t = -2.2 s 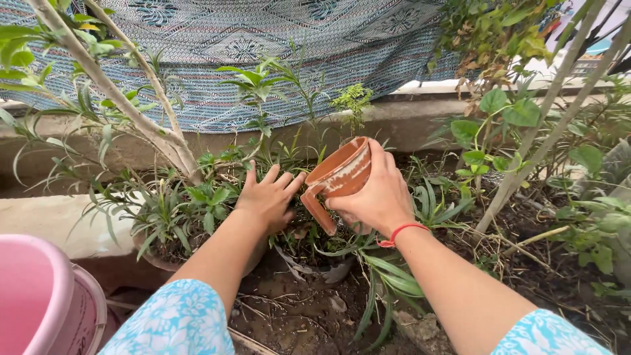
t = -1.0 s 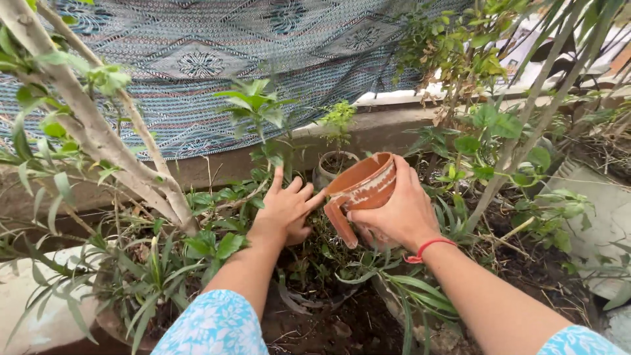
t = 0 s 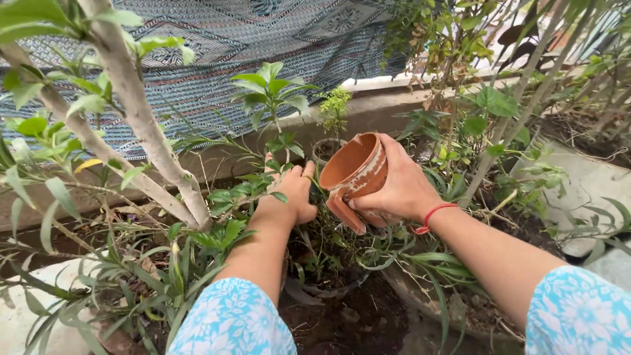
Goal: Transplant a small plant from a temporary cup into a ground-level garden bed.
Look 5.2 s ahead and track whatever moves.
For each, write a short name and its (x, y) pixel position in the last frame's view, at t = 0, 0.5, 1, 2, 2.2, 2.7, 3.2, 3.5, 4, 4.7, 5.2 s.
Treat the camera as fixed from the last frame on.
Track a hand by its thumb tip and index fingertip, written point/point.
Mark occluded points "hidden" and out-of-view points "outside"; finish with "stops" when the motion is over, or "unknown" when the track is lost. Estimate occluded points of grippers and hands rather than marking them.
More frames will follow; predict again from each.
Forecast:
brown plastic mug with handle: (362, 178) (364, 181) (371, 169) (384, 163) (379, 158) (357, 147) (350, 143) (340, 145) (334, 139) (330, 138) (339, 133)
left hand: (311, 209)/(307, 161) (305, 206)/(306, 178) (330, 187)/(309, 175) (320, 185)/(332, 157) (326, 184)/(324, 151) (349, 172)/(307, 109) (350, 135)/(299, 107) (355, 123)/(300, 100) (359, 135)/(310, 104) (365, 142)/(319, 99) (369, 139)/(324, 92)
right hand: (355, 203)/(377, 132) (359, 206)/(378, 136) (366, 191)/(379, 124) (380, 185)/(386, 120) (373, 178)/(388, 113) (352, 157)/(381, 100) (363, 114)/(375, 97) (358, 115)/(363, 109) (373, 90)/(335, 118) (340, 133)/(330, 130) (340, 134)/(328, 130)

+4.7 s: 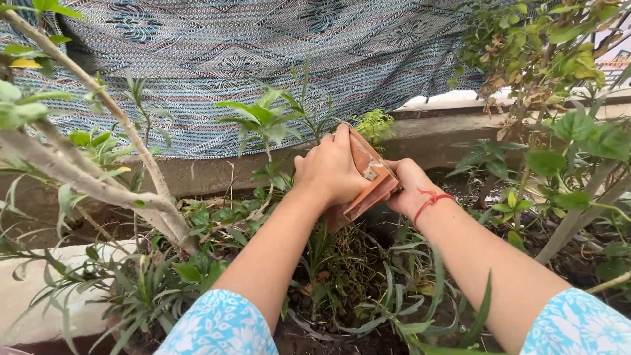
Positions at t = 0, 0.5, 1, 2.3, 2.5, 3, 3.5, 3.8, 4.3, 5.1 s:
brown plastic mug with handle: (349, 177) (362, 173) (364, 172) (342, 176) stops
left hand: (388, 190)/(347, 129) (397, 187)/(354, 121) (399, 179)/(363, 128) (373, 178)/(329, 120) (371, 181)/(332, 122) (372, 187)/(332, 124) (372, 193)/(337, 123) (367, 184)/(334, 125) (369, 185)/(325, 125) (373, 186)/(327, 129)
right hand: (381, 164)/(370, 159) (381, 165)/(368, 158) (387, 167)/(375, 162) (391, 158)/(381, 149) (380, 160)/(373, 152) (377, 164)/(373, 159) (381, 169)/(373, 163) (385, 173)/(375, 164) (390, 182)/(373, 168) (365, 182)/(361, 172)

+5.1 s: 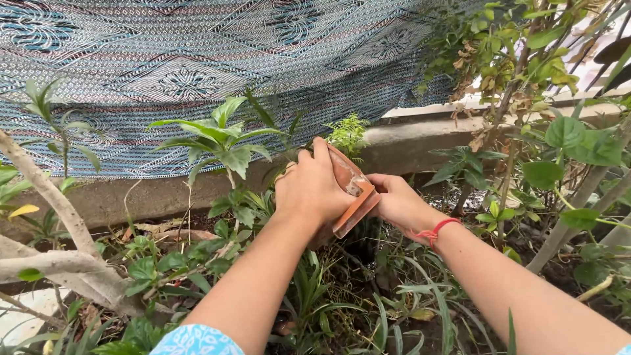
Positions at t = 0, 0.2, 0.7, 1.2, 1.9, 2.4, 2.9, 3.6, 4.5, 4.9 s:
brown plastic mug with handle: (334, 192) (337, 192) (338, 193) (335, 193) (332, 190) (340, 180) (343, 176) (344, 184) stops
left hand: (369, 199)/(314, 140) (369, 198)/(312, 136) (370, 192)/(308, 135) (367, 188)/(315, 152) (355, 175)/(308, 149) (364, 206)/(306, 145) (357, 204)/(312, 152) (358, 211)/(311, 156) (362, 199)/(311, 158) (363, 204)/(314, 163)
right hand: (357, 193)/(351, 182) (357, 196)/(352, 183) (356, 188)/(351, 183) (367, 196)/(352, 182) (371, 178)/(365, 179) (381, 169)/(373, 170) (381, 167)/(375, 170) (381, 168)/(371, 172) (380, 159)/(373, 167) (382, 164)/(374, 169)

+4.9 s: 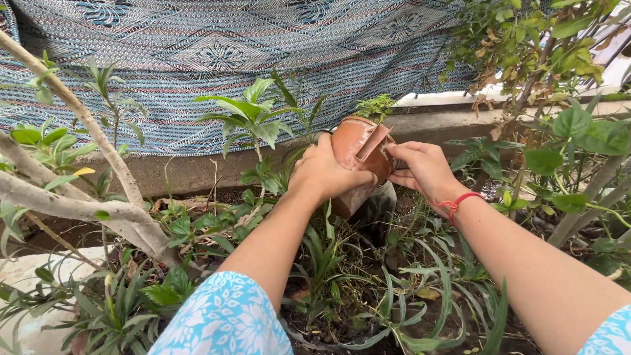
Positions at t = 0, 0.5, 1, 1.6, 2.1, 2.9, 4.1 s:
brown plastic mug with handle: (357, 163) (356, 165) (360, 165) (361, 165) (361, 166) (360, 164) (372, 160)
left hand: (371, 183)/(328, 143) (371, 186)/(324, 138) (372, 187)/(328, 134) (372, 185)/(333, 145) (374, 182)/(325, 141) (375, 183)/(325, 144) (386, 179)/(332, 138)
right hand: (394, 147)/(386, 152) (398, 140)/(393, 147) (397, 135)/(381, 144) (395, 131)/(371, 138) (394, 135)/(372, 139) (398, 126)/(373, 131) (397, 119)/(391, 131)

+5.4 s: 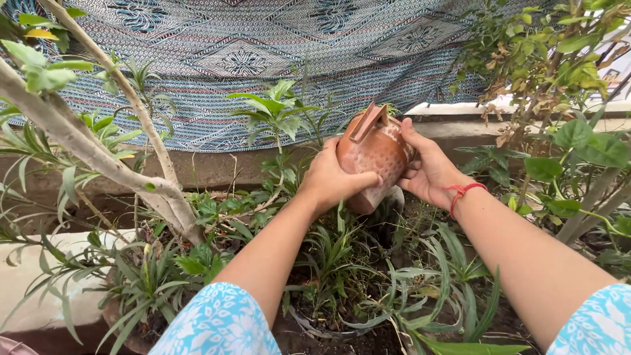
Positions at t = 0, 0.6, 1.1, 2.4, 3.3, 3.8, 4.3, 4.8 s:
brown plastic mug with handle: (373, 160) (368, 161) (371, 165) (373, 161) (370, 172) (373, 176) (371, 170) (373, 165)
left hand: (376, 181)/(339, 138) (369, 183)/(342, 144) (368, 184)/(346, 148) (373, 182)/(337, 142) (368, 205)/(339, 127) (373, 210)/(339, 128) (372, 194)/(335, 138) (370, 183)/(342, 131)
right hand: (411, 118)/(393, 132) (411, 121)/(384, 150) (428, 127)/(381, 155) (435, 126)/(384, 152) (428, 120)/(382, 149) (415, 122)/(379, 148) (422, 123)/(378, 147) (417, 130)/(381, 139)

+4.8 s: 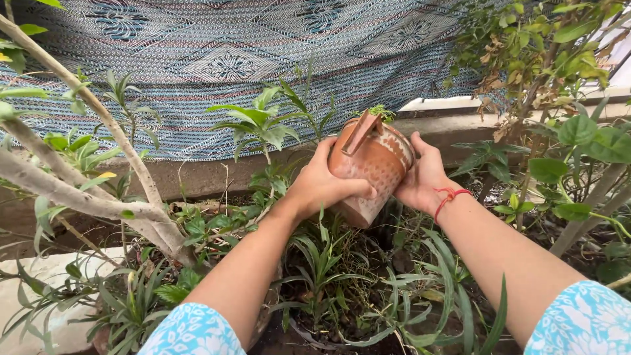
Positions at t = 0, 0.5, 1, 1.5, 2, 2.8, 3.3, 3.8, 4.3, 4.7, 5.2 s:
brown plastic mug with handle: (370, 171) (370, 169) (368, 172) (366, 174) (368, 171) (365, 180) (378, 203) (376, 203) (383, 211) (373, 209) (369, 206)
left hand: (367, 192)/(335, 137) (368, 187)/(344, 142) (365, 188)/(334, 140) (363, 185)/(349, 147) (364, 186)/(347, 146) (367, 203)/(320, 142) (383, 229)/(335, 139) (373, 237)/(326, 149) (335, 255)/(344, 230) (323, 246)/(322, 218) (327, 244)/(319, 221)
right hand: (414, 132)/(377, 142) (415, 131)/(378, 141) (415, 132)/(377, 142) (412, 135)/(376, 146) (415, 134)/(378, 146) (408, 127)/(376, 151) (411, 147)/(383, 161) (394, 180)/(409, 176) (395, 243)/(418, 218) (392, 238)/(404, 217) (390, 237)/(388, 221)

